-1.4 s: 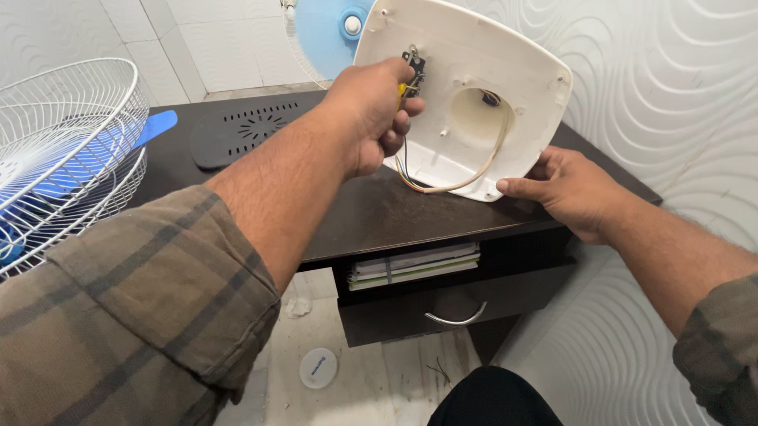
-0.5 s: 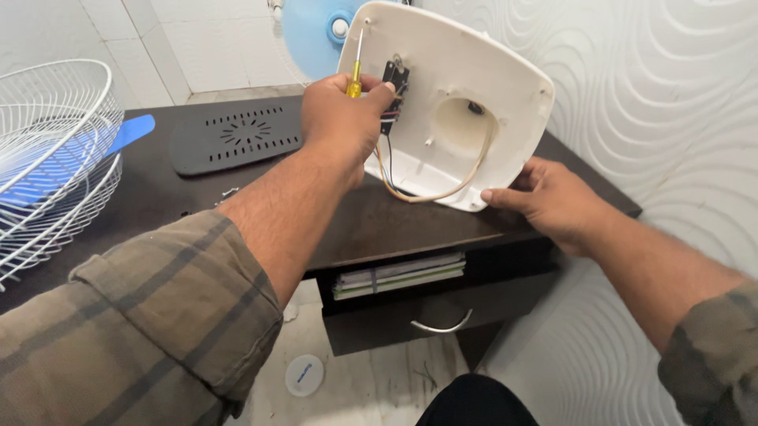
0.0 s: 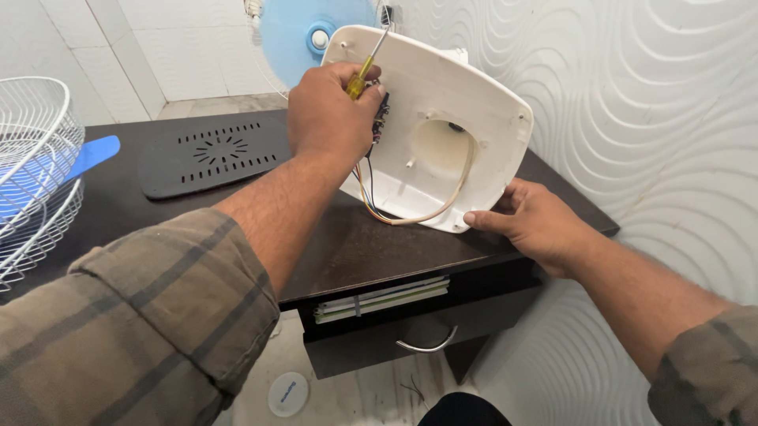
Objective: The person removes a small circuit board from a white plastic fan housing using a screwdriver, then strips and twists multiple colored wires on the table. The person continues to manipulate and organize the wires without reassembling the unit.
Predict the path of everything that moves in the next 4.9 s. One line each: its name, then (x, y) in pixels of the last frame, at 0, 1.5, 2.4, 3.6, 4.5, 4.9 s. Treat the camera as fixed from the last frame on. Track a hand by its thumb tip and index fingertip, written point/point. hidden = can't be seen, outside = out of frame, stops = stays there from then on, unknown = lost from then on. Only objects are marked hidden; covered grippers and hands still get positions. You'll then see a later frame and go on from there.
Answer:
white plastic fan base housing: (429, 128) (418, 133) (420, 130) (422, 106) stops
yellow screwdriver: (364, 71) (344, 73) (345, 84) (381, 130) (380, 128) (379, 119)
left hand: (379, 90)/(374, 74) (364, 88)/(355, 88) (372, 85)/(339, 74) (384, 139)/(390, 150) (376, 135)/(389, 143) (384, 124)/(378, 133)
right hand: (467, 217)/(466, 203) (497, 110)/(496, 110) (498, 115)/(498, 119) (395, 153)/(377, 165) (388, 152)/(372, 160) (383, 146)/(370, 151)

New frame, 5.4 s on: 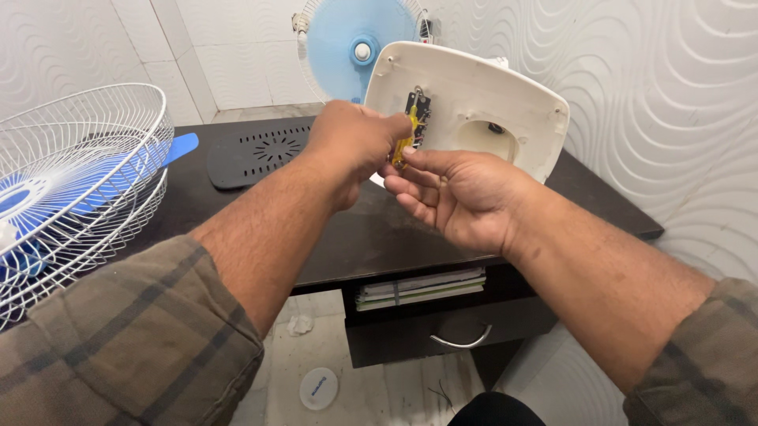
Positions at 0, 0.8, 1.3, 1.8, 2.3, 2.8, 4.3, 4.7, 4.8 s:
white plastic fan base housing: (467, 118) (467, 118) (467, 118) (467, 118) (461, 153) (459, 152) (416, 135) stops
yellow screwdriver: (409, 130) (408, 136) (618, 85) (603, 181) (603, 182) (597, 180) (409, 235) (370, 200) (374, 195)
black switch board with blue buttons: (418, 116) (418, 116) (418, 116) (407, 141) (402, 145) (397, 143) (320, 205) (321, 199) (319, 196)
cream cable with colored wires: (456, 228) (456, 228) (456, 228) (456, 228) (456, 228) (456, 228) (469, 188) (462, 198) (464, 200)
left hand: (409, 124)/(402, 142) (407, 133)/(409, 145) (395, 125)/(382, 122) (400, 104)/(396, 79) (394, 99)/(399, 95) (391, 93)/(396, 94) (298, 212)/(296, 210) stops
right hand: (409, 151)/(395, 159) (416, 147)/(398, 166) (578, 127)/(566, 128) (591, 189)/(577, 197) (590, 193)/(575, 197) (587, 187)/(573, 193) (395, 231)/(418, 228) (365, 212)/(386, 206) (364, 209)/(387, 209)

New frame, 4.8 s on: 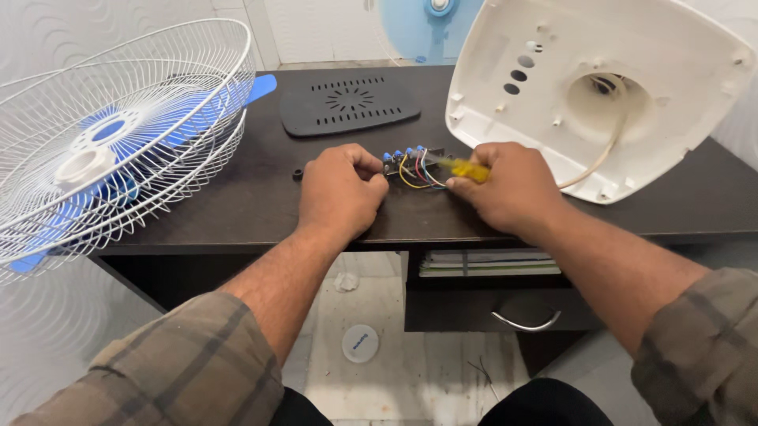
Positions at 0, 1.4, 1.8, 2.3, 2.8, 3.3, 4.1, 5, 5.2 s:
yellow screwdriver: (462, 168) (445, 181) (445, 186) (306, 124) (285, 147) (298, 153) (282, 159) stops
black switch board with blue buttons: (412, 163) (398, 165) (398, 165) (398, 165) (398, 165) (405, 169) (395, 168) stops
cream cable with colored wires: (576, 181) (553, 185) (553, 184) (550, 186) (551, 185) (550, 195) (541, 191) stops
left hand: (378, 180)/(376, 173) (302, 158)/(295, 142) (437, 188)/(428, 168) (302, 137)/(300, 120) (288, 174)/(289, 164) (306, 170)/(300, 155) (381, 177)/(373, 169) (370, 156)/(366, 157) (385, 183)/(378, 161)
right hand: (449, 183)/(474, 185) (447, 190)/(461, 186) (448, 191)/(458, 180) (431, 193)/(435, 182) (441, 193)/(442, 178) (415, 192)/(434, 139) (410, 191)/(412, 158) (417, 182)/(413, 157) (420, 178)/(423, 146)

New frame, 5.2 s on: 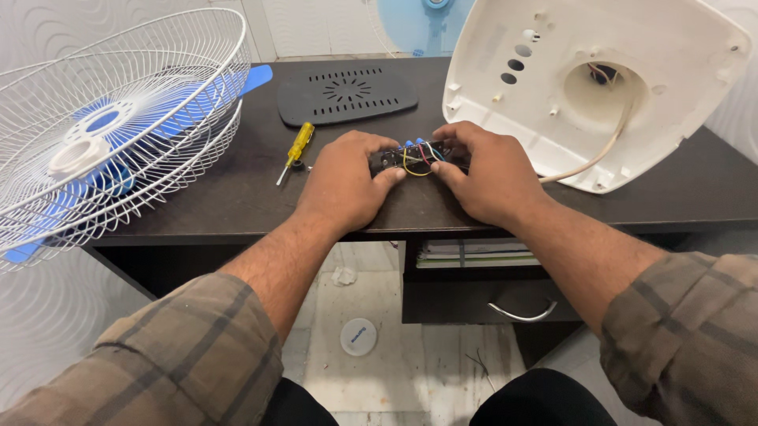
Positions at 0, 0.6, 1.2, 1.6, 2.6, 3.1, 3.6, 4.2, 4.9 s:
black switch board with blue buttons: (411, 155) (414, 156) (415, 155) (403, 154) (396, 153) (399, 154) (404, 157) (402, 155) (410, 154)
left hand: (400, 173)/(393, 151) (394, 177)/(384, 145) (395, 178)/(387, 154) (398, 181)/(379, 147) (401, 171)/(377, 153) (406, 175)/(383, 157) (412, 175)/(390, 162) (401, 166)/(385, 156) (392, 156)/(380, 159)
right hand: (436, 169)/(440, 136) (447, 158)/(453, 131) (448, 152)/(452, 134) (442, 166)/(443, 153) (439, 158)/(445, 149) (455, 163)/(440, 159) (446, 171)/(433, 166) (433, 180)/(440, 171) (421, 191)/(431, 183)

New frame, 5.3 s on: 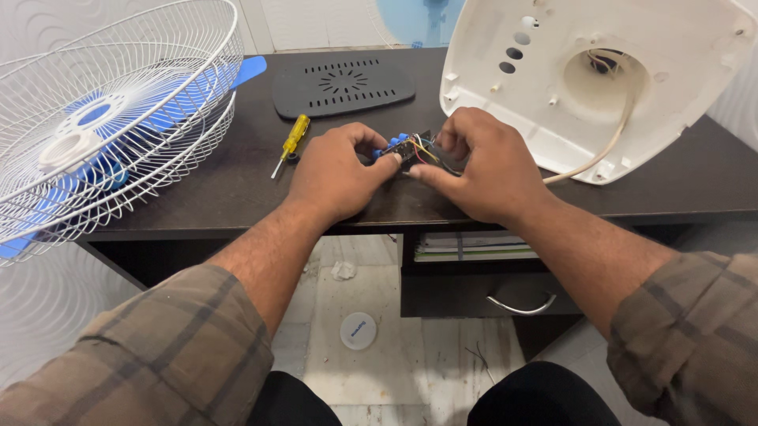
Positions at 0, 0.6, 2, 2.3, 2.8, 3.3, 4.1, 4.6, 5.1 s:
black switch board with blue buttons: (407, 148) (400, 151) (407, 154) (408, 154) (410, 152) (408, 154) (405, 158) (401, 162) (395, 154)
left hand: (395, 161)/(379, 155) (393, 172)/(377, 146) (389, 150)/(388, 155) (395, 151)/(388, 152) (405, 157)/(395, 154) (395, 153)/(391, 154) (392, 145)/(387, 147) (384, 148)/(383, 153) (397, 170)/(388, 155)
right hand: (420, 176)/(447, 153) (428, 174)/(434, 168) (421, 179)/(438, 176) (426, 173)/(439, 170) (435, 168)/(436, 169) (424, 172)/(435, 167) (418, 184)/(424, 175) (423, 179)/(425, 168) (438, 172)/(433, 166)

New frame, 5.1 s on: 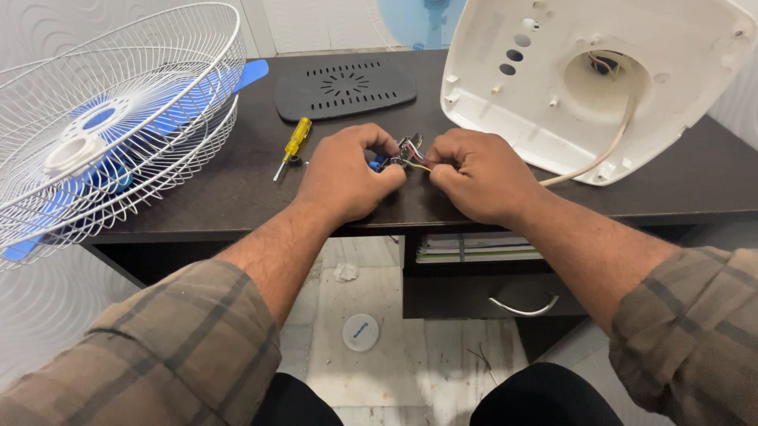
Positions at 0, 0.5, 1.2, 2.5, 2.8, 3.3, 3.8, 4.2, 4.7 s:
right hand: (439, 173)/(433, 167) (439, 177)/(436, 181) (437, 165)/(437, 144) (423, 170)/(429, 174) (428, 162)/(436, 177) (429, 162)/(437, 180) (433, 170)/(442, 186) (428, 174)/(434, 171) (434, 189)/(447, 178)

